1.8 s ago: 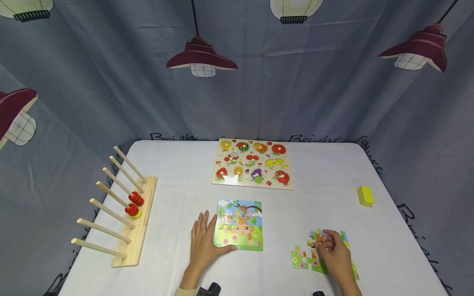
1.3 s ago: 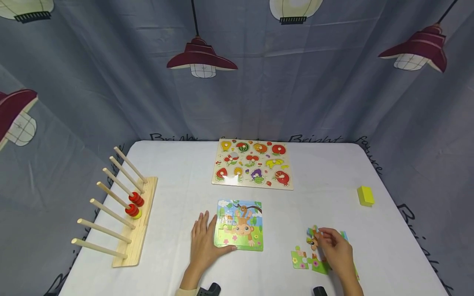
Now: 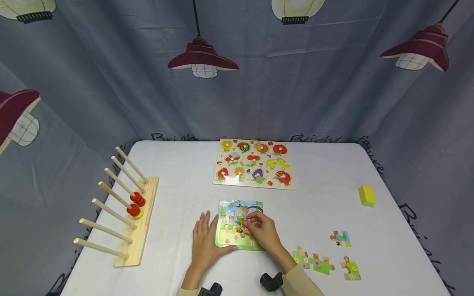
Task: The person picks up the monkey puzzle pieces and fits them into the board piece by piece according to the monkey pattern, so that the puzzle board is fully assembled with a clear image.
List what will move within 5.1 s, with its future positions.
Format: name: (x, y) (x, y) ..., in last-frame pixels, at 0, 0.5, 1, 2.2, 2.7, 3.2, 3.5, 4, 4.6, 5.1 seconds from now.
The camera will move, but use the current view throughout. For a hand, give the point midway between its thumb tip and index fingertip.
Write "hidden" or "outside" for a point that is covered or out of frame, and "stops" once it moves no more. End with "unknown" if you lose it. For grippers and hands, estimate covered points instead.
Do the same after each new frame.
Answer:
right hand: (249, 222) (247, 220) (245, 220) (235, 240) (235, 241) (235, 240) (240, 232) (246, 231) (250, 233) (250, 232)

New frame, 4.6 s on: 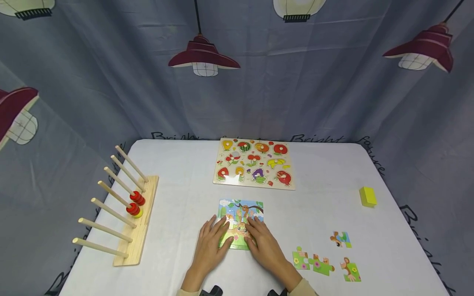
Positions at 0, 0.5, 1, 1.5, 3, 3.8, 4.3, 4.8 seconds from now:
right hand: (250, 233) (250, 232) (251, 225) (251, 228) (243, 225) (257, 225) (305, 229) (357, 240)

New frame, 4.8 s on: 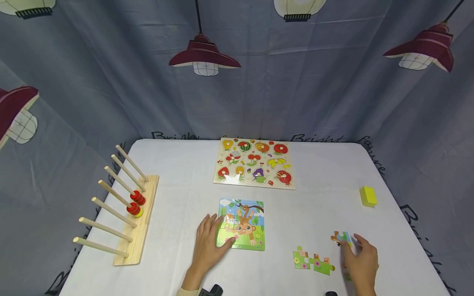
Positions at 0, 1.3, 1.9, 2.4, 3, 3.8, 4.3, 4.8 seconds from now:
blue puzzle piece with monkey ear: (342, 238) (342, 239) (313, 232) (268, 221) (256, 222) stops
right hand: (357, 240) (352, 240) (326, 227) (279, 219) (264, 219) stops

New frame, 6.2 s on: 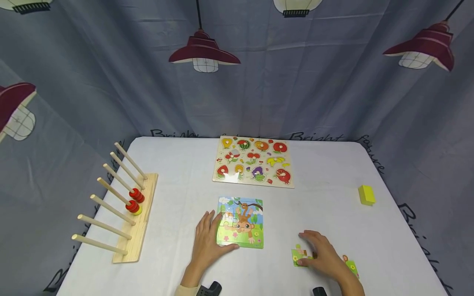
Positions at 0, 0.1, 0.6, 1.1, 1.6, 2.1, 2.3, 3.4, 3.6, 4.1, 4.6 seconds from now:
green corner puzzle piece with flowers: (299, 257) (299, 257) (299, 256) (300, 256) (299, 256) (294, 255) (282, 248) (229, 233) stops
right hand: (302, 248) (303, 251) (302, 255) (302, 258) (301, 255) (297, 251) (286, 243) (232, 225) (229, 226) stops

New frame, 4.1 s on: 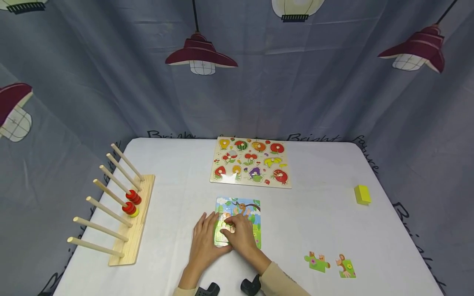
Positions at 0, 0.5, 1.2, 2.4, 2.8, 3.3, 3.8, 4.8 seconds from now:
green edge puzzle piece with pink flower: (317, 262) (317, 262) (317, 262) (319, 261) (318, 261) (318, 261) (302, 250) (240, 235)
right hand: (226, 228) (227, 230) (233, 234) (320, 259) (322, 265) (325, 264) (307, 252) (246, 233)

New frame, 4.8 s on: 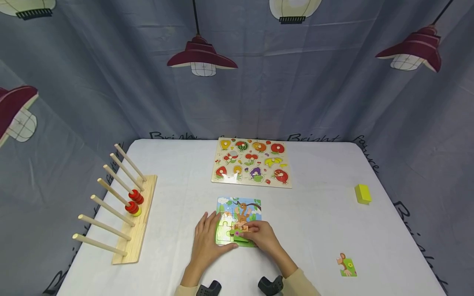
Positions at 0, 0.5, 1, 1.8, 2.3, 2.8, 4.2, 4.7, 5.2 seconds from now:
right hand: (247, 231) (243, 232) (243, 232) (241, 236) (240, 237) (247, 231) (351, 264) (349, 265) (353, 263)

